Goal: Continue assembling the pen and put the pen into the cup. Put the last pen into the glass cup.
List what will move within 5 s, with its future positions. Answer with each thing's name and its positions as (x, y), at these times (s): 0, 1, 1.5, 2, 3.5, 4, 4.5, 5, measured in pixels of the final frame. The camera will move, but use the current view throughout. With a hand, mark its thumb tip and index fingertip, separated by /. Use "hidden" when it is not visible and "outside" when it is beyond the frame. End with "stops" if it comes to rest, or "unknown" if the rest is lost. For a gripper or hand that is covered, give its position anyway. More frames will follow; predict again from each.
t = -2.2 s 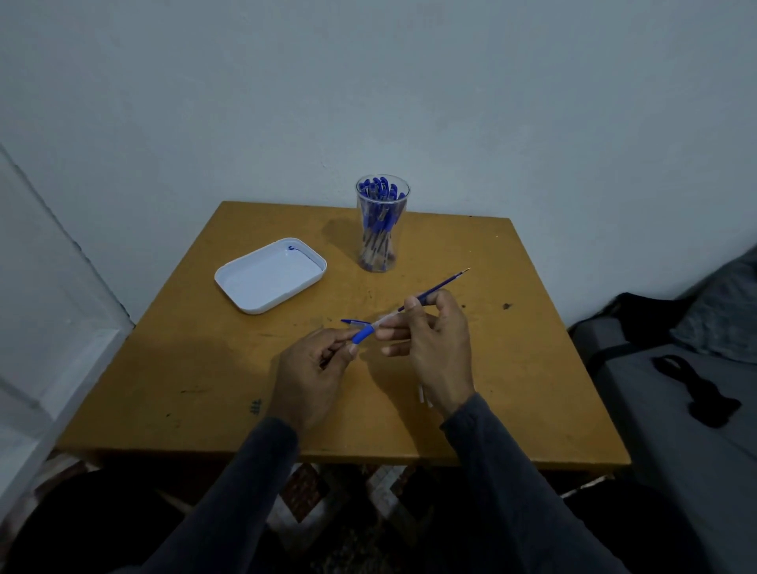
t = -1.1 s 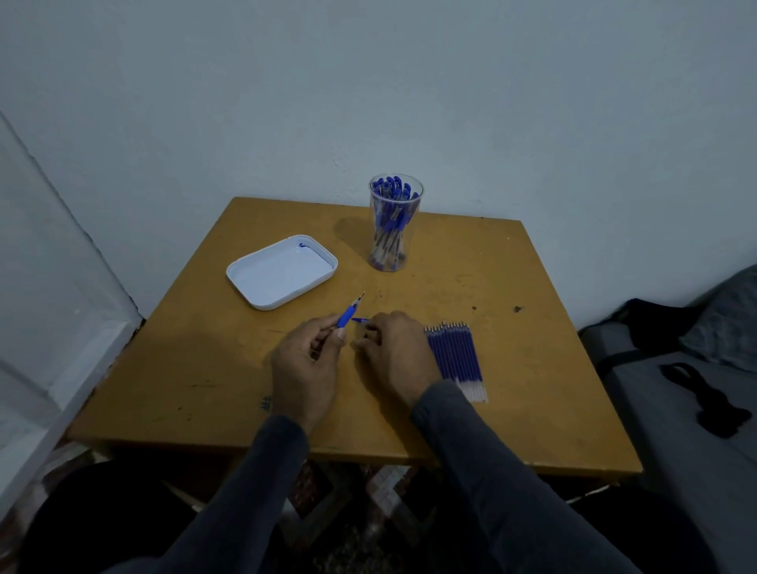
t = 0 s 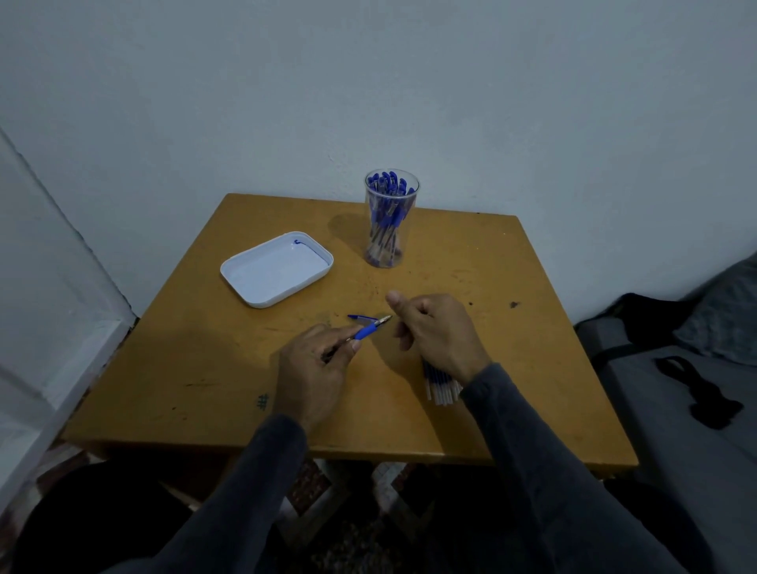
clear pen barrel with blue grip: (356, 337) (356, 340) (329, 319) (343, 328) (373, 308) (437, 146) (401, 172) hidden
blue pen cap: (362, 317) (362, 317) (365, 318) (394, 297) (403, 280) (466, 124) hidden hidden
left hand: (353, 341)/(359, 320) (355, 342)/(361, 322) (328, 326)/(325, 308) (343, 335)/(346, 310) (360, 335)/(354, 301) (380, 298)/(377, 272) (380, 299)/(379, 283) (378, 239)/(361, 206)
right hand: (386, 297)/(396, 333) (382, 319)/(384, 326) (367, 318)/(370, 311) (388, 303)/(386, 296) (387, 289)/(395, 259) (459, 132)/(479, 93) (406, 164)/(404, 151) (400, 194)/(427, 173)

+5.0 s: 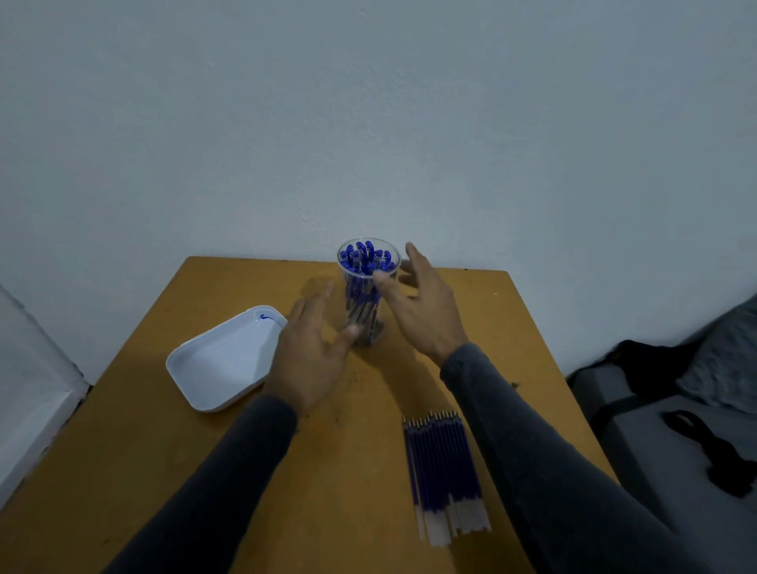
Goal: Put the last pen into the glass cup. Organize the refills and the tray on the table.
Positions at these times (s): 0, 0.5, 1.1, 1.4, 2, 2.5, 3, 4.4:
glass cup of blue pens: (365, 291) (379, 279) (414, 237) stops
white rectangular tray: (231, 357) (231, 357) (231, 357) (231, 357) (231, 357) (237, 352) (328, 289) (344, 271)
left hand: (354, 323)/(334, 283) (373, 284)/(359, 252) (408, 235)/(403, 212) (409, 233)/(400, 208) (297, 325)/(283, 300) (240, 394)/(195, 371) (312, 315)/(295, 288) (367, 431)/(351, 381)
right hand: (378, 272)/(408, 243) (385, 287)/(399, 250) (421, 240)/(434, 218) (422, 239)/(435, 216) (326, 336)/(336, 300) (262, 369)/(277, 343) (344, 305)/(361, 288) (406, 394)/(421, 368)

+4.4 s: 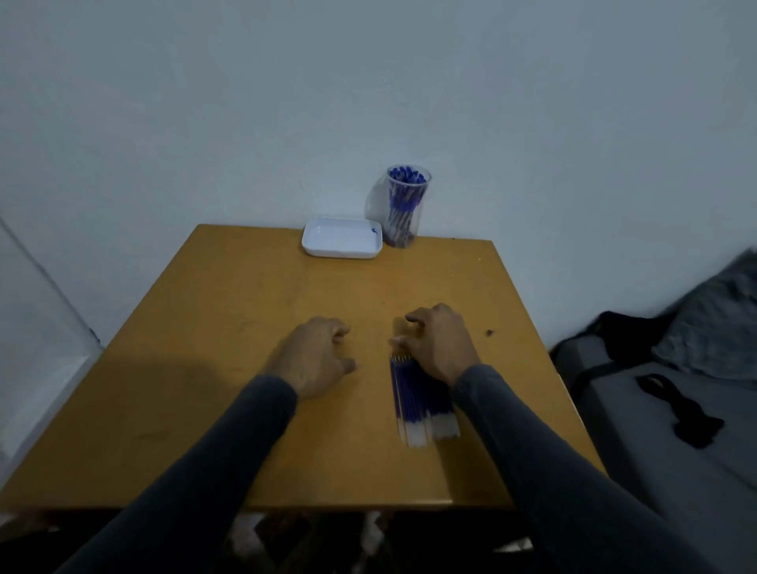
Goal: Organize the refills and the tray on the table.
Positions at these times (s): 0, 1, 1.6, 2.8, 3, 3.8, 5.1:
bunch of blue ink refills: (422, 399) (382, 377) (372, 373) (345, 296) stops
left hand: (359, 361)/(346, 323) (382, 428)/(374, 374) (373, 433)/(358, 368) (338, 305)/(332, 274) (335, 309)/(330, 275) (333, 302)/(329, 270) (330, 303)/(324, 268)
right hand: (394, 335)/(408, 316) (391, 426)/(393, 390) (384, 426)/(380, 375) (340, 306)/(344, 281) (338, 306)/(347, 279) (340, 302)/(348, 276) (330, 304)/(348, 279)

